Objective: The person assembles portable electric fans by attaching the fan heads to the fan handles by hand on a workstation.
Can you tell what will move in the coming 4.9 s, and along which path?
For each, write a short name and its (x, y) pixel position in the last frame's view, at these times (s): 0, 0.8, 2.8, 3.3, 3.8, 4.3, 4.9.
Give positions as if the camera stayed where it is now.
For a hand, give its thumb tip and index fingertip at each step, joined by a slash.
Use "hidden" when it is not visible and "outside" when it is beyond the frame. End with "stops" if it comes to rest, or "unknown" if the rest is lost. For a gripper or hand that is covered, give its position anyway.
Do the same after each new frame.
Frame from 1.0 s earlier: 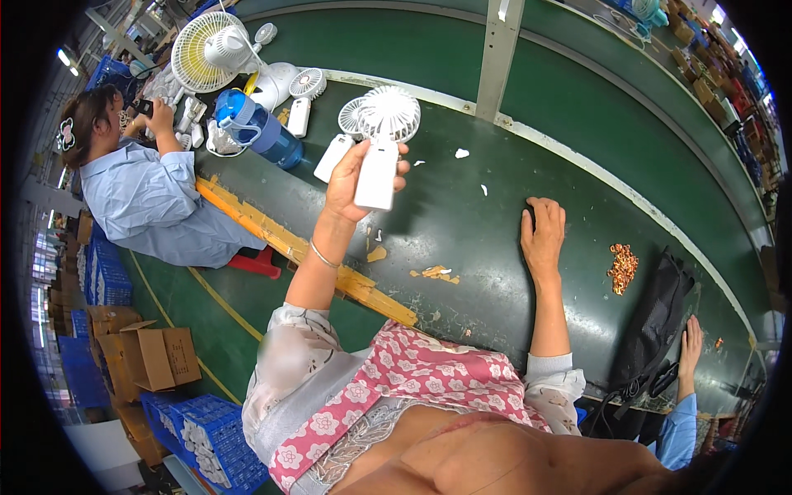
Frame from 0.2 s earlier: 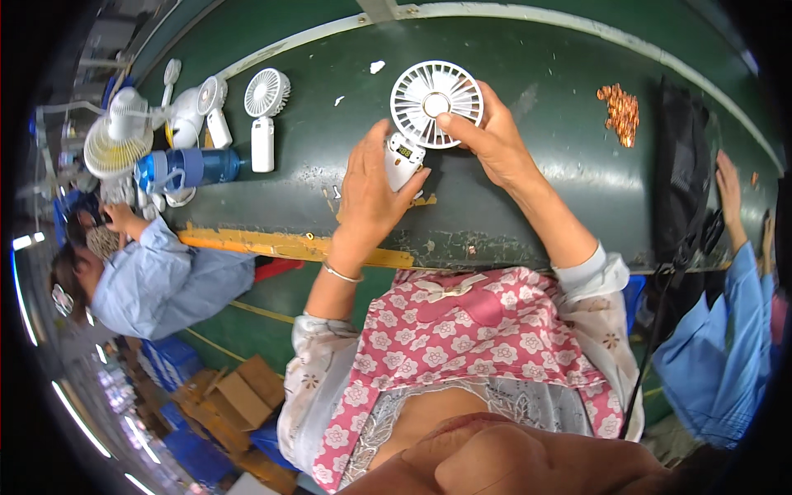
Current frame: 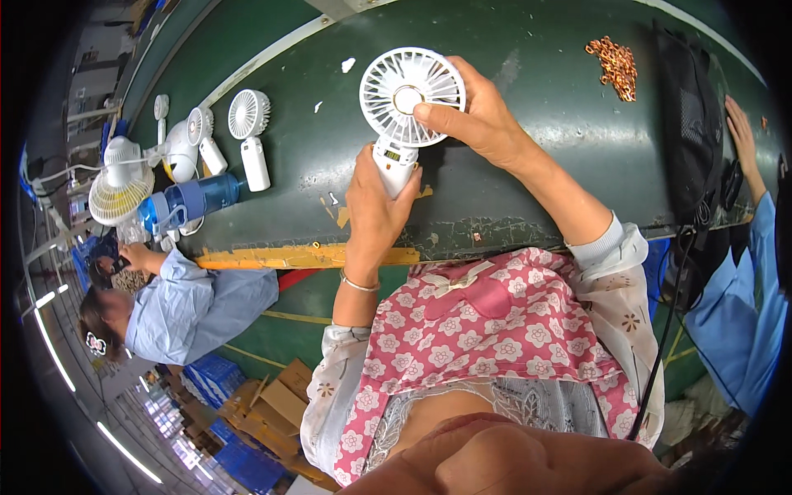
white handheld fan: (405, 121) (426, 131) (424, 138) (426, 134) (426, 125) (434, 117) (423, 124)
left hand: (414, 170)/(380, 144) (401, 185)/(439, 165) (454, 166)/(421, 147) (464, 159)/(430, 144) (473, 161)/(431, 130) (482, 167)/(445, 125) (467, 162)/(434, 128)
right hand: (419, 109)/(420, 75) (453, 95)/(422, 75) (440, 83)/(427, 92) (447, 86)/(427, 92) (457, 77)/(432, 81) (478, 70)/(445, 66) (464, 64)/(436, 70)

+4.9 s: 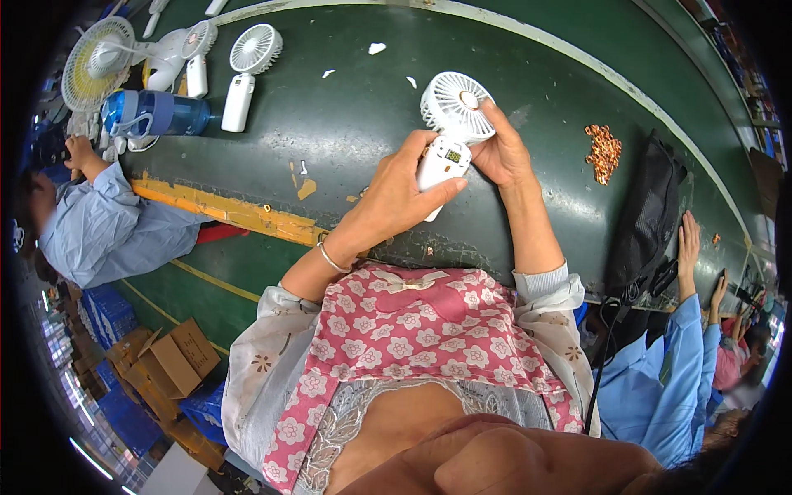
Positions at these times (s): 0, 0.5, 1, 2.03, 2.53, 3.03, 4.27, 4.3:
white handheld fan: (452, 139) (231, 52) (224, 52) hidden hidden (240, 47) stops
round white fan head: outside outside outside outside outside (587, 136) (608, 118) (610, 117)
white fan handle: (215, 7) (215, 7) (215, 7) (217, 19) (218, 24) (524, 156) stops
left hand: (457, 184)/(438, 143) (264, 57)/(241, 55) (242, 52)/(214, 69) outside outside (485, 145)/(479, 103) (485, 90)/(519, 124) (487, 93)/(519, 127)
right hand: (489, 101)/(458, 92) (468, 115)/(452, 105) unknown

